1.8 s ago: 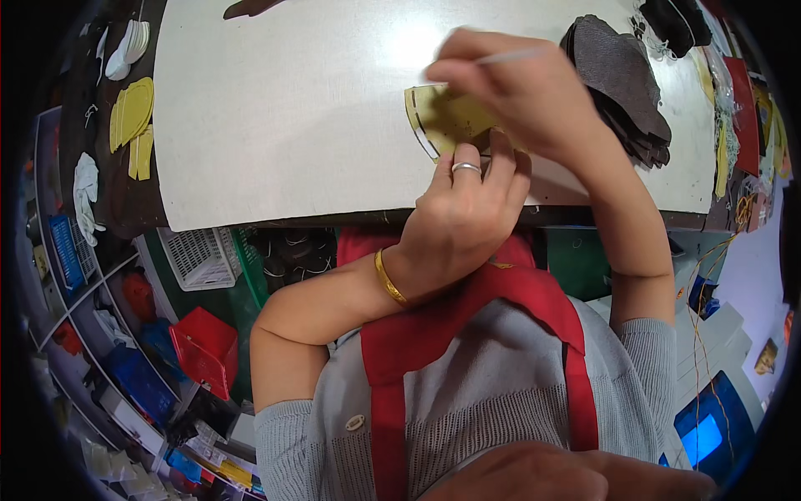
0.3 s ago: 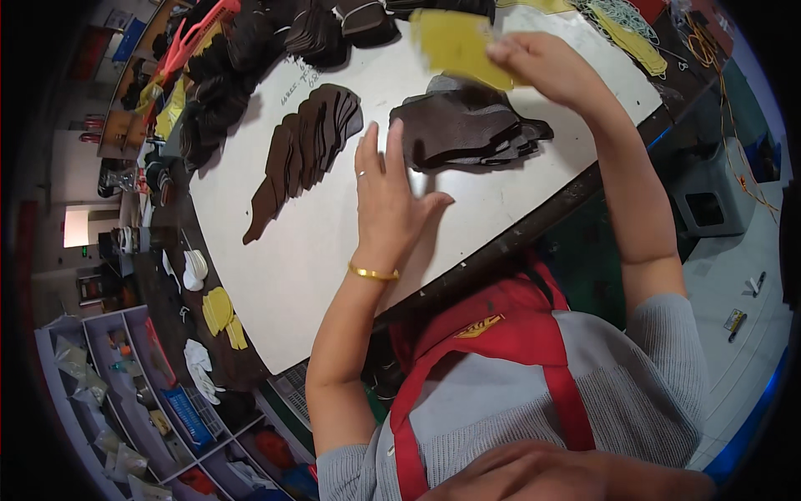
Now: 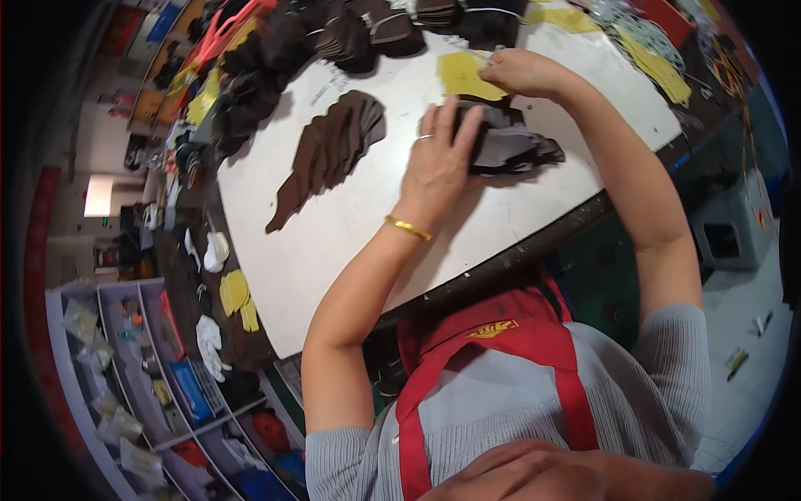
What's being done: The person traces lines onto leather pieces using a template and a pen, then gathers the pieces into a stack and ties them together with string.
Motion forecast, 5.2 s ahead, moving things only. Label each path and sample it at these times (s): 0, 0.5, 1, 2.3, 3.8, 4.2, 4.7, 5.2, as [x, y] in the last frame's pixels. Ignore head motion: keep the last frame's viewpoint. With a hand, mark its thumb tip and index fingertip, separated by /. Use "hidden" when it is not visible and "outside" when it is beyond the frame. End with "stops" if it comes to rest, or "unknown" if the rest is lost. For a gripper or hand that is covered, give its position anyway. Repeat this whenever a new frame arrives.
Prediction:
yellow slotted template: [468, 74] [484, 35] [440, 140] [457, 86] [414, 242] [414, 256] stops
thin white pen: hidden hidden hidden [509, 75] [419, 192] [404, 215] [411, 209] [430, 213]
stack of dark leather pieces: [501, 140] [520, 87] [502, 93] stops
fanned pile of brown leather pieces: [332, 148] [332, 148] [346, 140] [325, 213] stops
brown leather piece: [288, 200] [288, 200] [288, 200] [284, 197] [405, 264] [413, 261] [415, 274] hidden
left hand: [472, 179]/[480, 108] [517, 115]/[514, 58] [384, 150]/[348, 107] [305, 210]/[300, 196] [436, 302]/[418, 279] [441, 302]/[412, 273] [407, 290]/[404, 269] [411, 290]/[419, 262]
right hand: [478, 81]/[491, 81] [502, 42]/[515, 47] [470, 137]/[485, 149] [485, 97]/[485, 104] [403, 221]/[405, 217] [403, 240]/[402, 233] [416, 231]/[416, 215] [433, 227]/[434, 207]

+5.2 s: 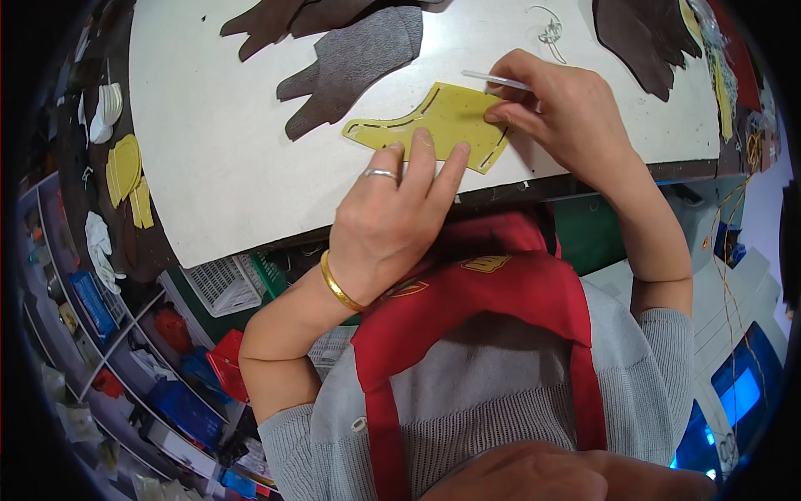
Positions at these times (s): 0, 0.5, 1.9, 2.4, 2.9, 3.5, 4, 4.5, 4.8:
yellow slotted template: [444, 125] [398, 131] [460, 121] [548, 70] [441, 128] [443, 124] [388, 133] [443, 122] [449, 118]
thin white pen: [494, 80] [400, 66] [493, 93] [649, 67] [491, 98] [519, 102] [397, 78] [558, 76] [530, 188]
brown leather piece: hidden hidden [473, 158] [583, 55] stops
brown leather piece: [338, 98] [338, 98] [338, 98] [451, 127] [454, 163] hidden hidden hidden hidden
left hand: [423, 181]/[458, 145] [466, 195]/[464, 153] [441, 160]/[448, 137] [417, 171]/[433, 141] [447, 202]/[424, 155] [415, 185]/[437, 145] [459, 194]/[461, 152] [448, 182]/[465, 147] [449, 191]/[461, 150]
right hand: [492, 101]/[502, 76] [344, 116]/[364, 105] [494, 105]/[500, 84] [589, 44]/[577, 32] [460, 96]/[466, 84] [497, 98]/[505, 67] [344, 119]/[361, 104] [491, 81]/[503, 85] [487, 148]/[507, 147]

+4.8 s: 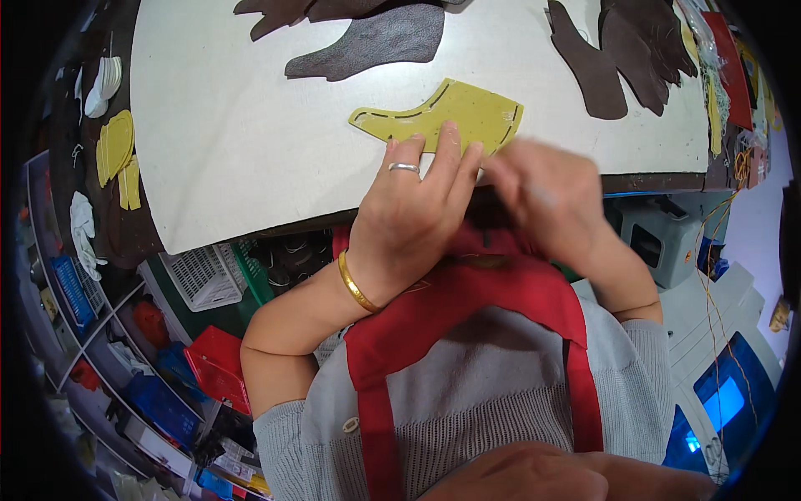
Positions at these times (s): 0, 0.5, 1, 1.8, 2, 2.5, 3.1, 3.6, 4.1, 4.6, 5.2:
yellow slotted template: [457, 116] [508, 85] [562, 42] [458, 116] [461, 114] [465, 109] [416, 121] [461, 113] [465, 106] [467, 108] [453, 109]
thin white pen: [532, 188] [585, 104] [617, 41] [502, 83] [501, 82] [526, 65] [432, 64] [503, 67] [540, 191] [547, 82] [475, 74]
brown leather piece: hidden [517, 116] [592, 62] [592, 62] [592, 62] [592, 62] [592, 62] [592, 62] [592, 62] [592, 62] hidden
brown leather piece: [379, 41] [379, 41] [459, 117] [460, 146] [465, 146] hidden hidden hidden hidden hidden hidden
brown leather piece: hidden hidden [514, 79] [478, 45] [478, 45] [478, 45] [478, 45] [478, 45] [478, 45] [508, 73] [585, 55]
left hand: [452, 187]/[466, 148] [424, 130]/[430, 95] [447, 177]/[450, 144] [416, 158]/[426, 132] [415, 160]/[433, 131] [429, 172]/[457, 135] [467, 178]/[476, 155] [462, 175]/[481, 142] [464, 169]/[482, 133] [452, 165]/[483, 134] [448, 154]/[461, 143]
right hand: [494, 147]/[512, 147] [559, 76]/[550, 66] [601, 40]/[604, 27] [482, 86]/[479, 73] [486, 86]/[482, 68] [513, 73]/[519, 61] [363, 100]/[387, 87] [478, 64]/[481, 50] [511, 137]/[527, 139] [541, 107]/[556, 81] [478, 102]/[495, 75]

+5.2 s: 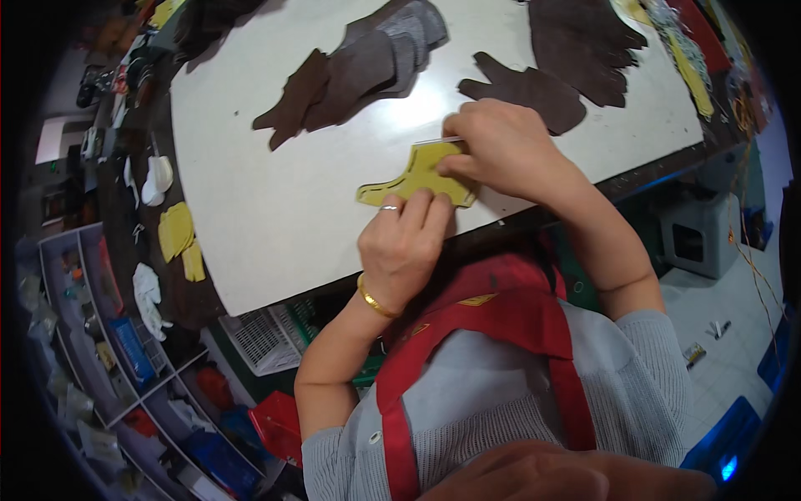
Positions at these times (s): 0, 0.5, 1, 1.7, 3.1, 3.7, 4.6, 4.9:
yellow slotted template: [428, 175] [532, 81] [533, 83] [440, 185] [397, 200] [441, 179] [526, 76] [446, 176]
thin white pen: [441, 140] [585, 67] [613, 84] [483, 146] [397, 174] [524, 139] [600, 63] [495, 128]
brown leather piece: hidden [528, 108] [506, 95] [506, 95] [506, 95] [506, 95] hidden hidden
brown leather piece: [300, 94] [310, 82] [361, 106] [449, 212] hidden hidden [483, 95] [483, 95]
brown leather piece: hidden hidden hidden hidden hidden hidden [432, 161] [456, 202]
left hand: [432, 213]/[437, 202] [320, 100]/[309, 80] [355, 137]/[364, 124] [462, 258]/[437, 217] [467, 239]/[459, 209] [453, 230]/[463, 197] [423, 211]/[417, 188] [448, 239]/[435, 205]
right hand: [449, 163]/[457, 135] [555, 92]/[554, 75] [581, 74]/[571, 72] [457, 155]/[459, 144] [375, 192]/[384, 177] [482, 145]/[502, 146] [559, 66]/[554, 63] [462, 141]/[466, 133]

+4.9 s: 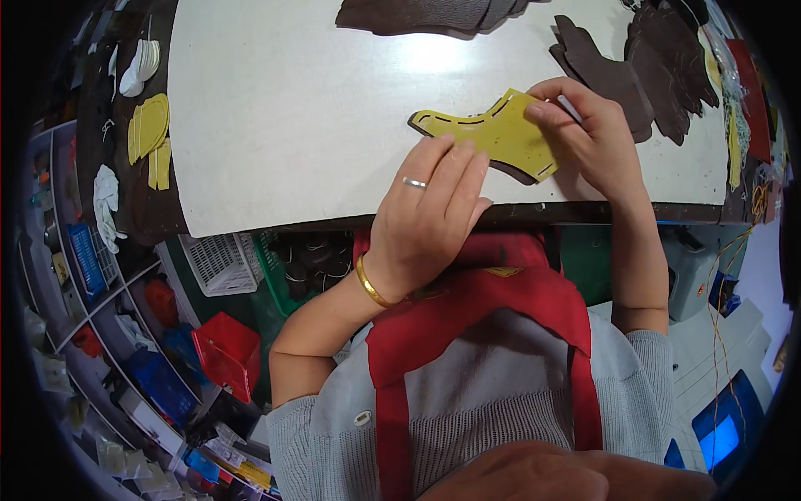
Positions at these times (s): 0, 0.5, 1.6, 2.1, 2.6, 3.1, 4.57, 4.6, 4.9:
yellow slotted template: [501, 135] [503, 137] [431, 130] [503, 134] [501, 133] [501, 134] [485, 130] stops
thin white pen: [569, 108] [567, 106] [467, 92] [610, 126] [596, 102] [548, 71] [532, 102] [535, 96] [557, 111]
brown leather piece: [503, 167] [507, 168] hidden hidden hidden hidden [605, 77] stops
left hand: [477, 202]/[482, 163] [463, 180]/[476, 150] [507, 206]/[507, 186] [496, 188]/[516, 169] [491, 188]/[515, 167] [489, 177]/[496, 158] [468, 191]/[465, 149] [466, 186]/[465, 146] [450, 172]/[475, 142]
right hand: [533, 106]/[533, 98] [543, 119]/[548, 95] [413, 113]/[433, 98] [562, 119]/[564, 116] [546, 106]/[538, 91] [538, 86]/[548, 83] [514, 100]/[519, 90] [517, 100]/[522, 88] [534, 112]/[542, 86]

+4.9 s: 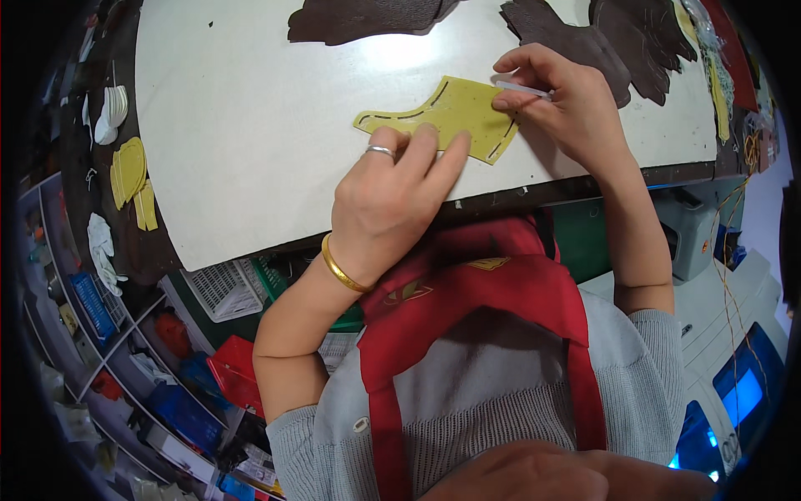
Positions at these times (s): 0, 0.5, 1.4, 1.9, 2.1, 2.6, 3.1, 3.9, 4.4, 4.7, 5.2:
yellow slotted template: [451, 116] [404, 126] [452, 116] [453, 109] [459, 108] [586, 43] [467, 77] [483, 88] [479, 84] [470, 121] [462, 121]
thin white pen: [523, 89] [414, 67] [523, 50] [532, 156] [569, 116] [628, 49] [510, 54] [544, 62] [534, 78] [528, 90] [515, 78]
brown leather piece: hidden hidden hidden hidden [364, 2] [372, 5] [458, 128] [448, 129] [441, 131] [457, 145] [470, 157]
left hand: [421, 170]/[442, 135] [464, 181]/[469, 154] [459, 175]/[472, 148] [459, 175]/[471, 145] [445, 162]/[465, 135] [334, 48]/[343, 19] [432, 160]/[443, 133] [470, 183]/[469, 148] [475, 214]/[472, 173] [476, 213]/[458, 152] [428, 173]/[443, 141]
right hand: [499, 94]/[504, 66] [365, 102]/[372, 93] [469, 76]/[485, 68] [491, 135]/[509, 137] [496, 64]/[507, 61] [624, 48]/[615, 46] [499, 51]/[495, 39] [518, 64]/[515, 60] [520, 58]/[515, 49] [494, 91]/[492, 82] [496, 97]/[497, 73]

